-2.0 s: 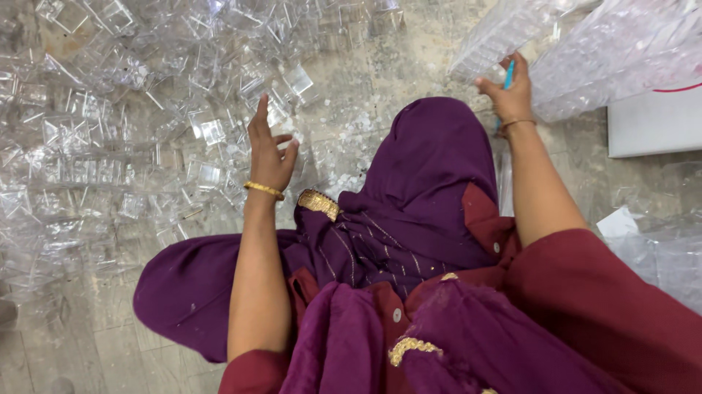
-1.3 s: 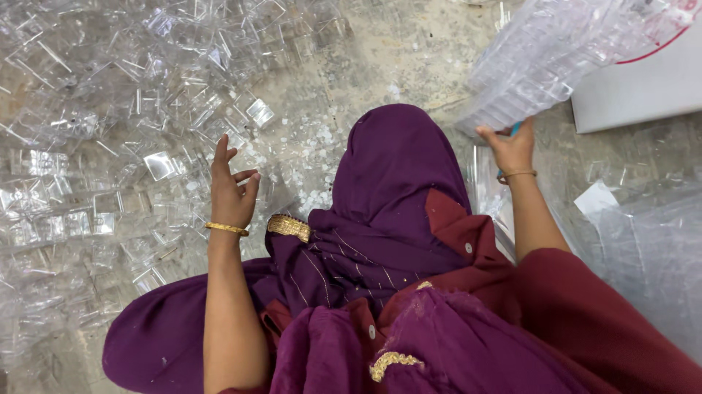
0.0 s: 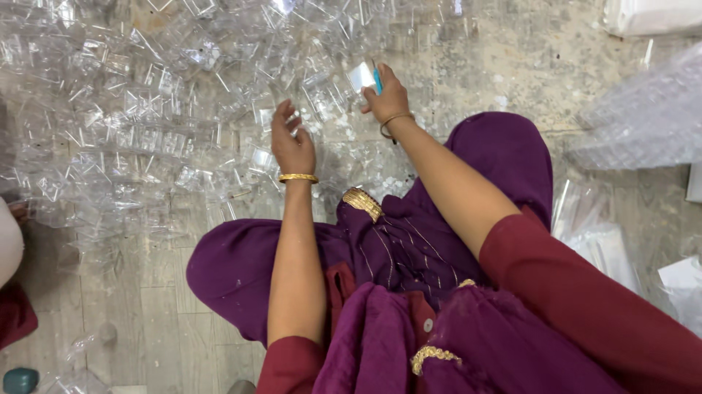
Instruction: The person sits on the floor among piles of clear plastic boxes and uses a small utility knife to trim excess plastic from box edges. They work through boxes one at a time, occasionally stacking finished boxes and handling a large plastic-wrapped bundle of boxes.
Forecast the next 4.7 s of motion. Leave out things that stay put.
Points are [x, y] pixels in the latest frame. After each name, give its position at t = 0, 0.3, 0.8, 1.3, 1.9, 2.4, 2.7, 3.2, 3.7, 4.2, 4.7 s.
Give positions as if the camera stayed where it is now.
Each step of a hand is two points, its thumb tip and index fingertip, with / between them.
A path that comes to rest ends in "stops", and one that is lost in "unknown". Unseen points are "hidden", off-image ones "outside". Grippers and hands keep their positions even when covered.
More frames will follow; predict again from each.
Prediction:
blue utility knife: [378, 83] [396, 118] [380, 128] [373, 140] [378, 111] [384, 133] [395, 128] [405, 130] [408, 130] [425, 106] [388, 136]
small clear plastic box: [360, 79] [345, 100] [328, 125] [318, 122] [338, 126] [346, 132] [373, 142] [383, 146] [389, 145] [348, 120] [330, 121]
left hand: [300, 130]/[286, 101] [301, 107]/[302, 93] [310, 106]/[322, 104] [303, 105]/[315, 102] [319, 111]/[340, 101] [336, 120]/[340, 113] [360, 142]/[363, 137] [366, 136]/[364, 134] [370, 141]/[367, 138] [341, 111]/[347, 109] [316, 103]/[334, 101]
right hand: [360, 82]/[376, 54] [374, 97]/[368, 88] [357, 120]/[345, 126] [362, 141]/[360, 132] [360, 113]/[362, 102] [366, 129]/[364, 118] [394, 126]/[380, 114] [400, 124]/[387, 114] [399, 125]/[389, 115] [403, 106]/[400, 101] [379, 139]/[376, 113]

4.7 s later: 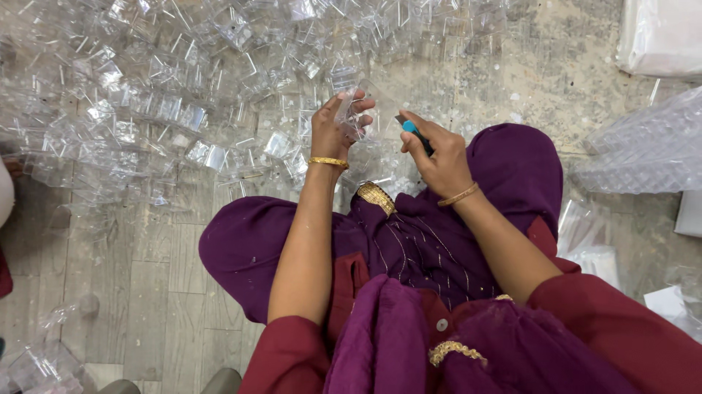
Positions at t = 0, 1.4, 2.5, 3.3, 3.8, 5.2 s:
blue utility knife: [414, 132] [401, 139] [433, 134] [504, 158] outside [654, 286]
small clear plastic box: [353, 114] [342, 111] [401, 155] [442, 142] outside hidden
clear plastic bag: hidden hidden hidden hidden [609, 302] [610, 280]
left hand: [343, 94]/[359, 95] [316, 96]/[338, 93] [310, 97]/[320, 92] [373, 123]/[386, 106] [356, 120]/[366, 116] [558, 241]/[561, 231]
right hand: [405, 134]/[404, 109] [394, 138]/[385, 142] [421, 136]/[414, 137] [461, 156]/[466, 140] outside [566, 254]/[581, 257]

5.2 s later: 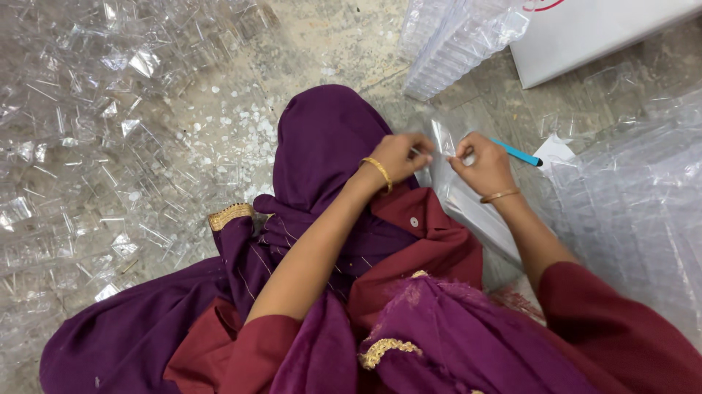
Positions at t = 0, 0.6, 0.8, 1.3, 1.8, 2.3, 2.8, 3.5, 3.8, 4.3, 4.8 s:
clear plastic bag: [461, 175] [350, 149] [327, 151] [281, 159] [267, 162] [259, 166] [298, 149] [284, 151] [283, 153] [297, 175] [323, 180]
left hand: [429, 156]/[429, 144] [293, 145]/[305, 139] [274, 163]/[286, 164] [204, 147]/[215, 142] [198, 123]/[219, 115] [136, 151]/[164, 122] [168, 113]/[163, 96] [361, 126]/[351, 106] [316, 131]/[330, 126] [333, 145]/[349, 98] [339, 137]/[358, 96]
right hand: [450, 159]/[462, 155] [393, 169]/[397, 160] [392, 178]/[393, 132] [519, 162]/[521, 148] [370, 113]/[377, 101] [387, 123]/[391, 103] [383, 120]/[381, 122] [367, 113]/[361, 119] [371, 124]/[386, 134] [344, 165]/[335, 146] [431, 106]/[457, 73]

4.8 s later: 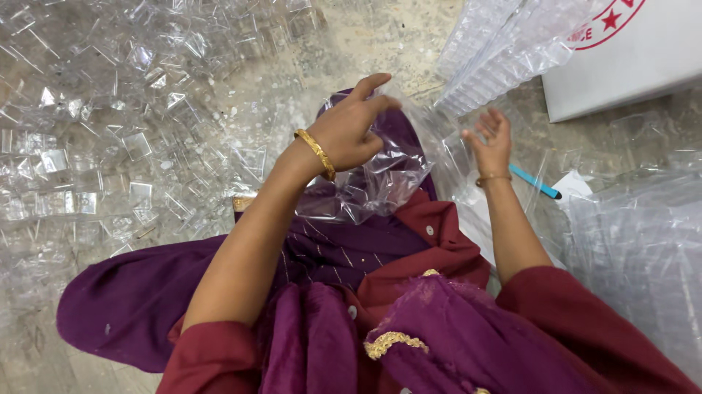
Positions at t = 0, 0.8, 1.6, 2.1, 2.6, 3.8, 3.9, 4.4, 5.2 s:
long stack of nested clear boxes: [510, 63] [516, 61] [390, 174] [318, 167] [311, 186] [365, 186] [364, 188] [325, 174] [341, 196]
long stack of nested clear boxes: [494, 38] [494, 38] [494, 38] [494, 38] [494, 38] [520, 130] [461, 178] [438, 149] [350, 153]
clear plastic bag: [362, 170] [357, 148] [352, 123] [328, 127] [336, 145] [368, 161] [366, 160] [342, 147] [356, 160]
left hand: [372, 138]/[396, 102] [364, 74]/[368, 65] [418, 153]/[449, 107] [438, 178]/[470, 114] [443, 152]/[486, 77] [442, 97]/[469, 54] [442, 102]/[467, 61] [460, 122]/[476, 81] [498, 144]/[508, 84]
right hand: [460, 125]/[490, 98] [475, 147]/[497, 110] [458, 186]/[470, 148] [436, 183]/[431, 165] [367, 200]/[354, 166] [500, 184]/[508, 150] [500, 190]/[506, 148] [497, 180]/[514, 135] [514, 110]/[523, 95]

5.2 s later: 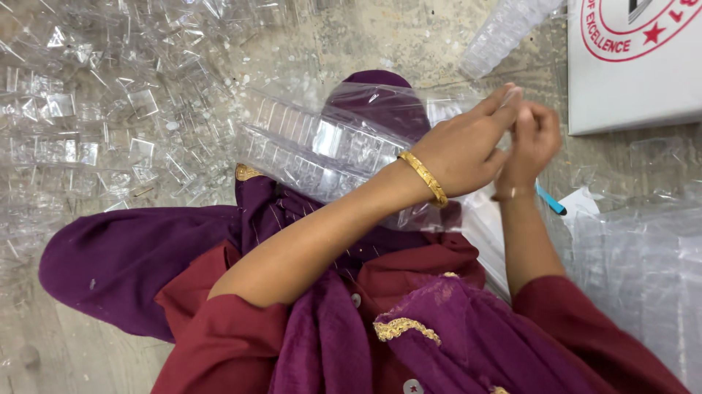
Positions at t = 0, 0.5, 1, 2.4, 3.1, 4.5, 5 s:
long stack of nested clear boxes: [324, 181] [323, 177] [318, 175] [320, 156] [334, 166] [267, 170] [276, 133]
long stack of nested clear boxes: [351, 140] [339, 131] [331, 133] [337, 121] [334, 126] [221, 129] [229, 111]
long stack of nested clear boxes: [505, 33] [518, 6] [573, 76] [498, 137] [343, 87] [144, 104] [189, 88]
clear plastic bag: [356, 148] [352, 142] [338, 146] [350, 126] [343, 126] [237, 144] [250, 116]
left hand: [498, 152]/[517, 92] [484, 149]/[514, 99] [437, 103]/[471, 67] [494, 120]/[497, 115] [512, 133]/[515, 126] [320, 57]/outside [371, 58]/outside
right hand: [522, 120]/[534, 105] [451, 48]/[508, 11] [514, 172]/[543, 133] [542, 195]/[606, 190] [424, 147]/[438, 108] [299, 68]/[274, 36] [309, 133]/[303, 84]

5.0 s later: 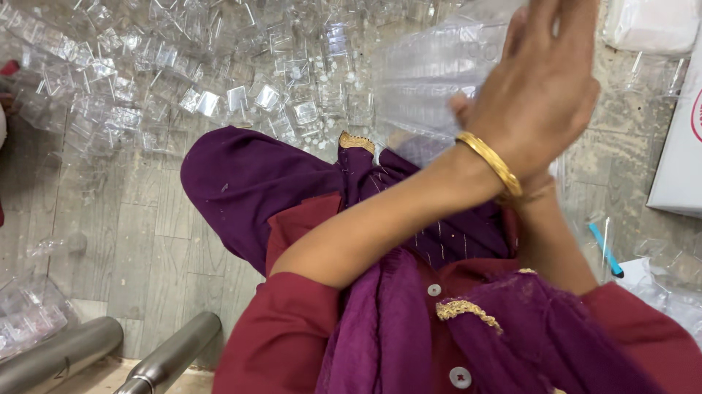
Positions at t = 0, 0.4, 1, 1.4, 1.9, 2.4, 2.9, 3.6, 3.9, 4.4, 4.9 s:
blue utility knife: [604, 248] [604, 248] [604, 248] [604, 248] [604, 248] [604, 248] [604, 248] [630, 256] [603, 263] [623, 133] [551, 69]
long stack of nested clear boxes: [444, 113] [471, 141] hidden hidden hidden hidden hidden hidden hidden hidden hidden
long stack of nested clear boxes: [444, 77] [472, 95] hidden hidden hidden hidden hidden hidden hidden hidden hidden
long stack of nested clear boxes: [450, 44] [477, 55] hidden hidden hidden hidden hidden hidden hidden hidden hidden
clear plastic bag: [455, 88] [479, 99] outside outside outside hidden hidden hidden hidden hidden hidden
small clear plastic box: hidden hidden hidden hidden hidden hidden [327, 29] [326, 20] [374, 16] [334, 56] [324, 59]
left hand: [588, 72]/outside [514, 53]/[519, 22] [317, 29]/[320, 4] [313, 26]/[318, 2] [307, 43]/[305, 14] [291, 50]/[266, 33] [327, 41]/[324, 23] [338, 16]/[328, 1] [376, 19]/outside [357, 57]/[344, 52] [340, 58]/[331, 59]
right hand: [467, 123]/[480, 78] [580, 82]/[580, 54] outside outside outside [583, 245]/[600, 240] [561, 233]/[559, 229] [601, 246]/[616, 264] [609, 246]/[612, 264] [576, 122]/[595, 134] [520, 83]/[527, 80]

